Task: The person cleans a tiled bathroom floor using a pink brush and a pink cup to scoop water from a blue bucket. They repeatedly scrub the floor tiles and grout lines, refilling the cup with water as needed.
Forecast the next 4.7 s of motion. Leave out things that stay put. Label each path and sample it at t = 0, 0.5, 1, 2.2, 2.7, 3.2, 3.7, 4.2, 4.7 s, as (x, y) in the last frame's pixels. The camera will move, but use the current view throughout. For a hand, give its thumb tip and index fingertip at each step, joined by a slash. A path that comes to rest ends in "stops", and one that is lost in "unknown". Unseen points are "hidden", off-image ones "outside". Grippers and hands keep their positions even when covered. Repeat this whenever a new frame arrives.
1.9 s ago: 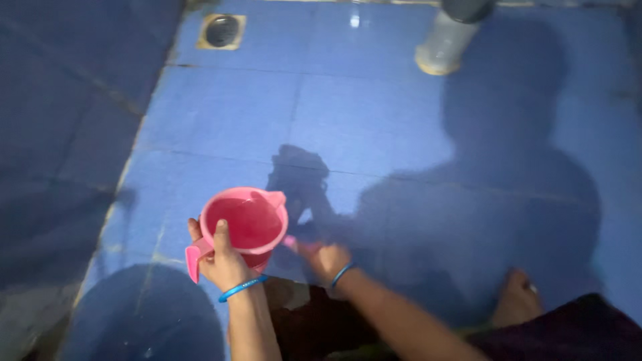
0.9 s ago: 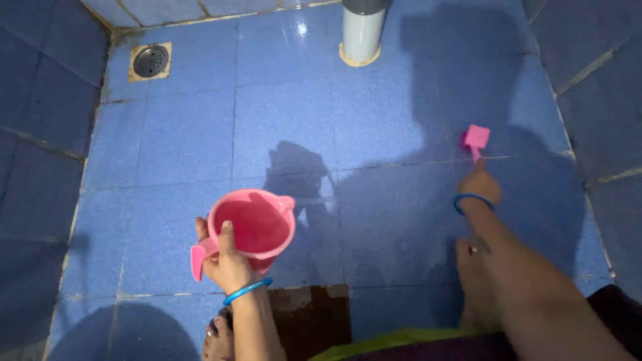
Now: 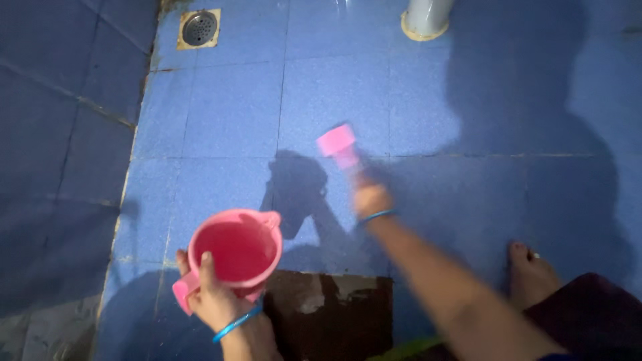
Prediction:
pink plastic cup with handle: (234, 253) (257, 225) (318, 176) (274, 213) (264, 227) (266, 222) (281, 221) (266, 234) (277, 234)
pink scrub brush: (343, 151) (469, 126) (355, 198) (390, 171) (515, 137) (318, 226) (423, 169) (481, 156) (303, 262)
left hand: (211, 254)/(181, 250) (231, 223)/(208, 220) (272, 174)/(269, 163) (230, 219)/(225, 207) (219, 236)/(212, 224) (220, 238)/(212, 223) (236, 229)/(229, 216) (224, 241)/(215, 228) (233, 236)/(226, 219)
right hand: (360, 185)/(361, 176) (463, 151)/(468, 146) (366, 210)/(370, 208) (410, 214)/(410, 201) (494, 157)/(496, 161) (333, 232)/(330, 224) (431, 216)/(435, 215) (476, 192)/(483, 191) (327, 278)/(316, 249)

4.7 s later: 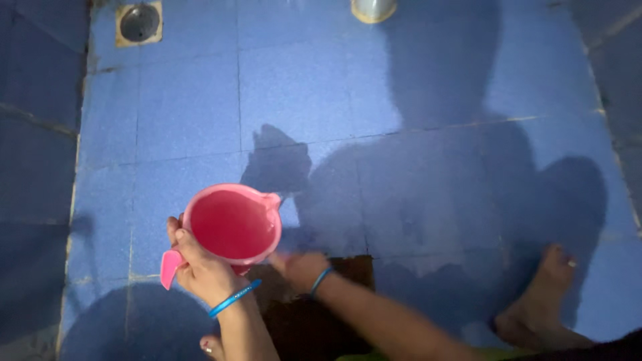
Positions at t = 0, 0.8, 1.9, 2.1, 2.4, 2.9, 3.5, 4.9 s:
pink plastic cup with handle: (232, 227) (331, 158) (385, 166) (383, 176) (381, 178) (369, 172) (357, 186) (348, 194)
pink scrub brush: (273, 259) (344, 220) (479, 198) (360, 249) (551, 199) (416, 196) (383, 231) (527, 178)
left hand: (180, 233)/(172, 217) (294, 138)/(289, 129) (366, 135)/(355, 126) (369, 140)/(359, 132) (366, 143)/(355, 133) (347, 144)/(335, 133) (337, 161)/(323, 148) (327, 170)/(318, 155)
right hand: (300, 271)/(285, 243) (378, 238)/(355, 220) (473, 240)/(478, 238) (392, 260)/(387, 247) (532, 225)/(543, 210) (444, 247)/(439, 228) (417, 266)/(412, 248) (501, 216)/(508, 209)

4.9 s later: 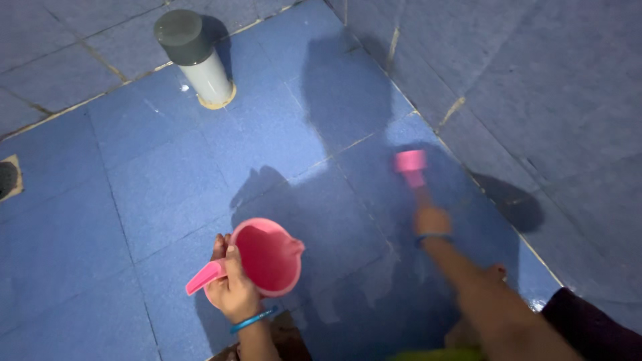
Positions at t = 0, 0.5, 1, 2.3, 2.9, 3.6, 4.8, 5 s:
pink plastic cup with handle: (261, 260) (246, 266) (240, 265) (289, 256) (272, 296) (243, 302) (226, 352) (222, 346)
pink scrub brush: (413, 171) (265, 229) (286, 237) (398, 200) (422, 173) (359, 161) (394, 98) (259, 204)
left hand: (230, 248)/(219, 237) (210, 264)/(198, 253) (201, 272)/(187, 261) (255, 249)/(247, 235) (276, 285)/(240, 267) (221, 323)/(201, 310) outside/(178, 359) outside/(172, 359)
right hand: (412, 210)/(414, 202) (310, 258)/(304, 253) (324, 268)/(319, 259) (395, 248)/(403, 230) (420, 213)/(426, 193) (375, 198)/(375, 185) (389, 126)/(394, 117) (294, 231)/(278, 209)

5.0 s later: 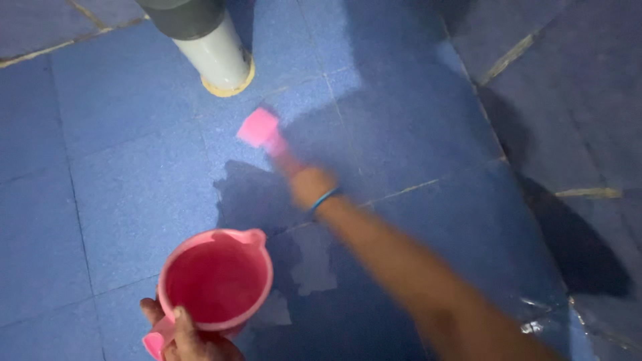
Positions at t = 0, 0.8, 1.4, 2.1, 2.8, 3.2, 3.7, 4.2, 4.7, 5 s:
pink plastic cup with handle: (216, 284) (211, 253) (204, 257) (262, 250) (249, 236) (262, 234) (258, 229) (219, 251) (182, 282) (204, 288)
pink scrub brush: (270, 141) (279, 255) (278, 257) (284, 263) (290, 269) (449, 174) (473, 170) (286, 241) (289, 178) (349, 133)
left hand: (180, 309)/(161, 287) (173, 273)/(146, 259) (164, 278)/(140, 258) (252, 251)/(211, 228) (209, 247)/(201, 222) (228, 230)/(211, 211) (239, 229)/(210, 214) (224, 249)/(177, 242) (151, 305)/(113, 305) (166, 315)/(149, 294)
right hand: (303, 178)/(290, 151) (307, 252)/(294, 231) (310, 262)/(304, 252) (325, 269)/(319, 257) (327, 280)/(330, 270) (444, 214)/(448, 205) (461, 196)/(466, 198) (307, 245)/(306, 236) (320, 211)/(320, 205) (369, 174)/(377, 172)

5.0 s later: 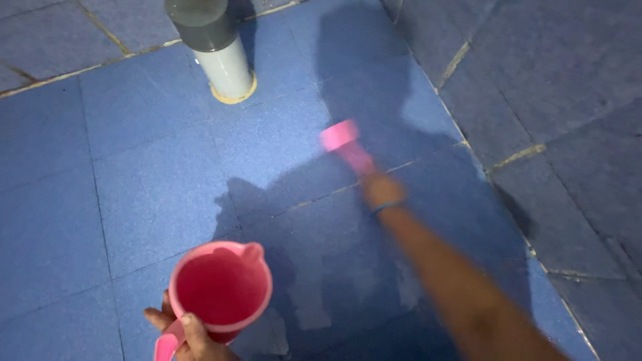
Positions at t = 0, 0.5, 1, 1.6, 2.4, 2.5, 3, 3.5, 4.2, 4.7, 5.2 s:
pink plastic cup with handle: (221, 290) (221, 283) (204, 301) (202, 310) (222, 292) (230, 283) (241, 286) (244, 288) (236, 314) (219, 327) outside
pink scrub brush: (348, 147) (242, 236) (379, 132) (425, 140) (359, 193) (297, 249) (425, 166) (348, 188) (386, 82) (226, 249) (131, 352)
left hand: (187, 314)/(167, 299) (235, 293)/(165, 294) (188, 321)/(137, 318) (192, 328)/(153, 311) (216, 302)/(185, 287) (224, 302)/(188, 281) (259, 286)/(208, 271) (315, 303)/(276, 273) (263, 325)/(210, 308) (243, 340)/(176, 343) outside
right hand: (369, 184)/(376, 182) (292, 249)/(280, 234) (389, 162)/(394, 155) (422, 173)/(431, 156) (384, 229)/(387, 219) (343, 276)/(337, 265) (428, 213)/(431, 204) (372, 230)/(378, 214) (417, 99)/(417, 88) (277, 266)/(266, 252) (163, 325)/(151, 296)

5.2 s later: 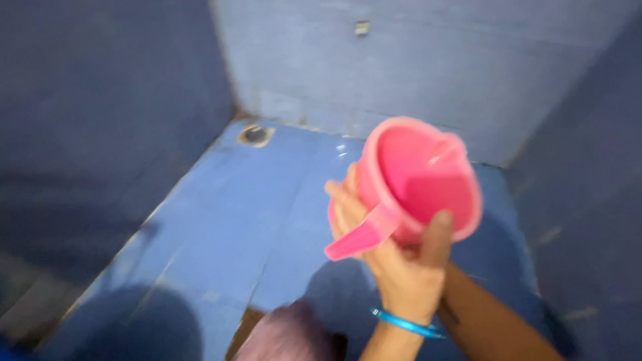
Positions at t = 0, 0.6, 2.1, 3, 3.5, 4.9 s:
pink plastic cup with handle: (409, 189) (76, 336) (219, 326) (162, 255) (194, 161) (478, 262)
pink scrub brush: (377, 215) (261, 202) (274, 232) (293, 206) (307, 147) (518, 224)
left hand: (450, 216)/(332, 192) (78, 314)/(50, 306) (187, 286)/(199, 290) (112, 250)/(118, 244) (178, 149)/(170, 138) (442, 222)/(449, 219)
right hand: (402, 221)/(408, 201) (235, 233)/(251, 208) (256, 293)/(276, 259) (309, 234)/(301, 189) (314, 174)/(316, 165) (516, 271)/(515, 253)

